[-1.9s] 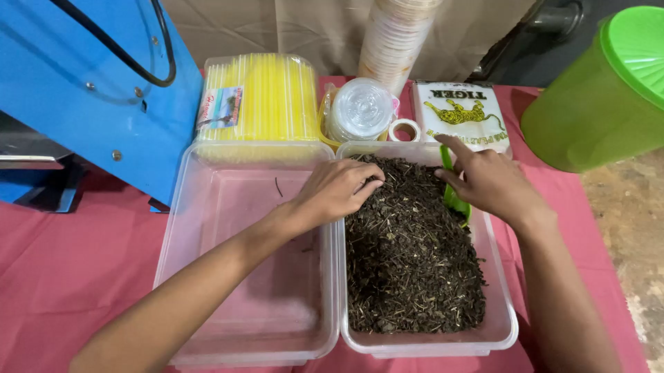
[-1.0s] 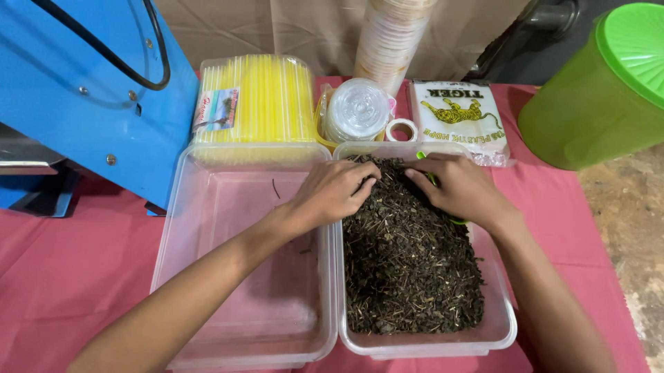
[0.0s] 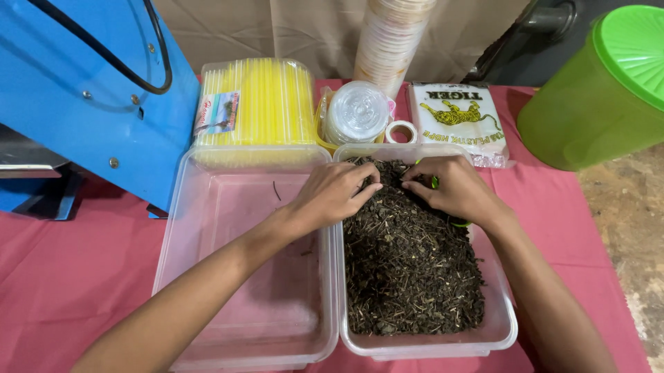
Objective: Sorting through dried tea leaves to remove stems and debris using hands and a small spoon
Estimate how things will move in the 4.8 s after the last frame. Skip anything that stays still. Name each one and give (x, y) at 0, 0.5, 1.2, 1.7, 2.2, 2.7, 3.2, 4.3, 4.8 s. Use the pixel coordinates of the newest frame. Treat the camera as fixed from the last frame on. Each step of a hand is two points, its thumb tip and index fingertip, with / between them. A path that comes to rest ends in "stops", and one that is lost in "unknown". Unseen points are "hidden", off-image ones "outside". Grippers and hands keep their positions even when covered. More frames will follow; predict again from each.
left hand: (374, 184)/(379, 177) (375, 179)/(373, 183) (374, 180)/(376, 177) (366, 181)/(378, 176) (357, 189)/(379, 183) (382, 191)/(385, 177) stops
right hand: (407, 186)/(403, 181) (391, 196)/(390, 181) (405, 187)/(401, 186) (417, 183)/(413, 173) (398, 183)/(391, 173) (401, 191)/(397, 183) (398, 195)/(391, 187) (402, 190)/(397, 182) (395, 197)/(390, 186)

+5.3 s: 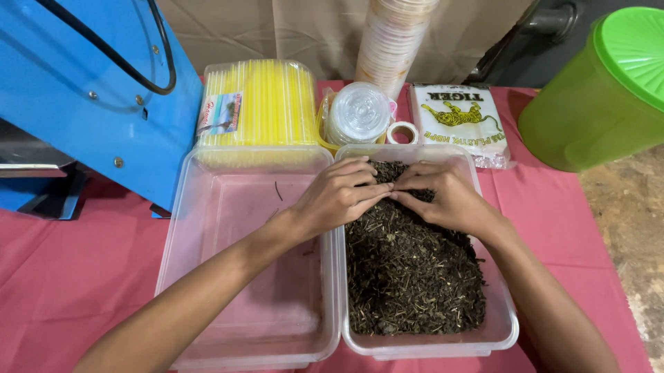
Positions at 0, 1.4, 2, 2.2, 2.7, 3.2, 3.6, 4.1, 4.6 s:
small green plastic spoon: hidden (440, 167) (438, 164) (437, 162) (441, 184) (441, 262) (437, 255) (434, 219) (449, 183)
left hand: (384, 193)/(388, 190) (377, 184)/(387, 181) (369, 187)/(388, 182) stops
right hand: (393, 199)/(388, 194) (445, 158)/(453, 154) (434, 179)/(443, 186) (433, 174)/(446, 185) (446, 162)/(469, 178) (421, 259)/(446, 251) (434, 260)/(442, 258) (436, 220)/(436, 218) (450, 158)/(459, 164)

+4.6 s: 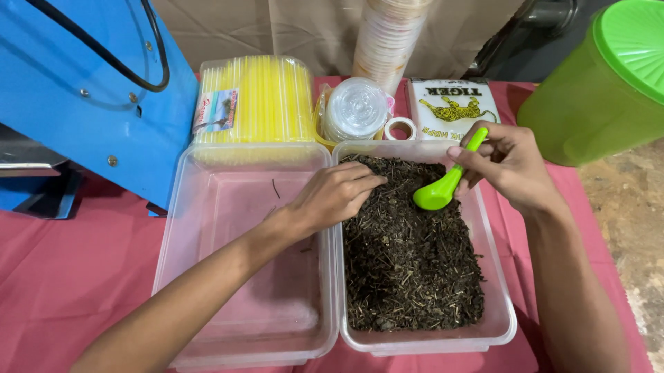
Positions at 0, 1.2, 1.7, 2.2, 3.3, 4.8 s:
small green plastic spoon: (447, 179) (414, 213) (437, 184) (450, 183) (428, 193) (425, 171)
left hand: (368, 187)/(386, 179) (372, 189)/(381, 187) (371, 190)/(381, 188) (371, 189)/(386, 180) (371, 172)/(375, 169) (372, 177)/(383, 171)
right hand: (448, 154)/(457, 160) (419, 212)/(411, 214) (449, 171)/(441, 172) (444, 176)/(457, 166) (438, 205)/(432, 195) (432, 173)/(423, 159)

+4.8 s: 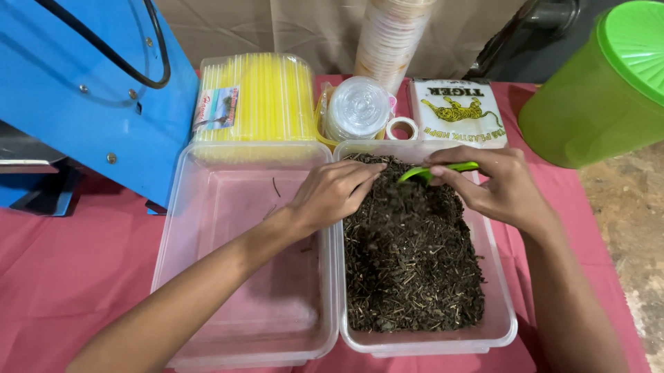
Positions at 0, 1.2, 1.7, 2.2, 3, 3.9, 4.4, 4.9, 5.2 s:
small green plastic spoon: (428, 172) (434, 203) (417, 179) (438, 163) (453, 153) stops
thin brown tea stem: hidden hidden hidden hidden hidden hidden hidden (416, 141) (419, 167)
left hand: (374, 177)/(385, 171) (375, 178)/(387, 170) (375, 178)/(384, 173) (369, 175)/(381, 167) (356, 168)/(367, 158) (368, 172)/(374, 166) (368, 173)/(374, 167) (373, 180)/(380, 173) (381, 184)/(385, 179)
right hand: (435, 173)/(426, 159) (442, 192)/(438, 178) (418, 169)/(417, 158) (437, 153)/(439, 137) (391, 221)/(362, 214) (395, 187)/(391, 182) (392, 196)/(390, 190) (421, 151)/(414, 136) (424, 151)/(417, 151)

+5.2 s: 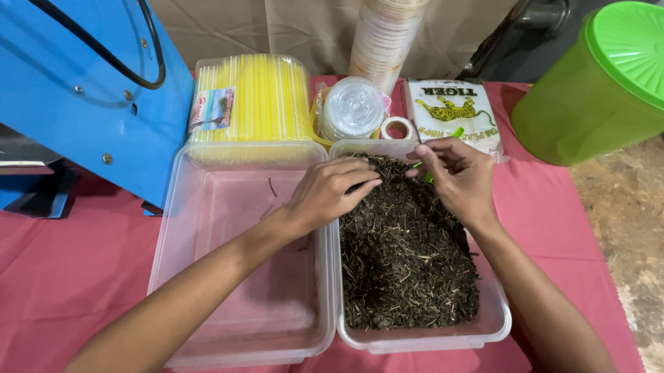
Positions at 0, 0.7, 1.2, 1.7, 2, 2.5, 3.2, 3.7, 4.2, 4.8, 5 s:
thin brown tea stem: (414, 166) (383, 179) (383, 176) (385, 175) (393, 181) (383, 180) hidden hidden hidden hidden hidden
left hand: (376, 183)/(380, 179) (379, 184)/(382, 178) (375, 179)/(377, 172) (374, 178)/(377, 171) (378, 185)/(383, 179) (377, 184)/(377, 186) (375, 177)/(369, 187) (378, 184)/(373, 187) (378, 184)/(372, 187) (374, 173)/(373, 177) (373, 174)/(372, 176)
right hand: (419, 150)/(412, 150) (388, 185)/(383, 177) (391, 179)/(389, 170) (390, 186)/(388, 177) (391, 189)/(387, 180) (391, 191)/(385, 181) (389, 178)/(387, 161) (392, 188)/(390, 161) (389, 190)/(385, 162) (398, 174)/(400, 166) (400, 162)/(401, 156)

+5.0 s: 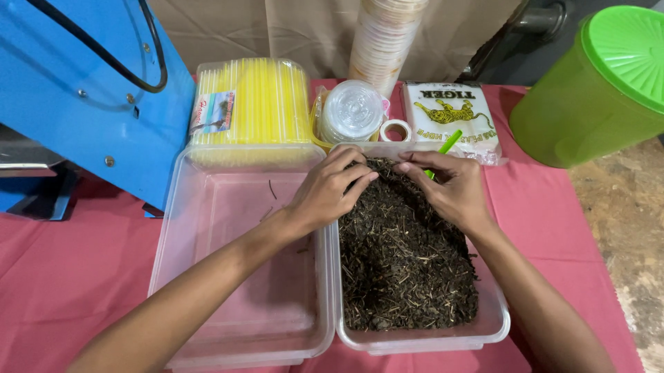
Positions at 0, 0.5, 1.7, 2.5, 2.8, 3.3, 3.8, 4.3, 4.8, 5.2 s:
left hand: (372, 175)/(370, 177) (378, 189)/(379, 173) (371, 179)/(378, 176) (374, 174)/(380, 167) (375, 180)/(380, 176) (376, 180)/(380, 175) (375, 181)/(381, 179) (371, 172)/(377, 171) (380, 176)/(382, 161) (376, 167)/(379, 161)
right hand: (399, 164)/(399, 157) (392, 181)/(387, 177) (402, 176)/(403, 164) (389, 185)/(385, 178) (387, 186)/(388, 166) (395, 180)/(391, 172) (392, 178)/(390, 170) (392, 181)/(391, 148) (404, 167)/(401, 161) (390, 184)/(384, 176)

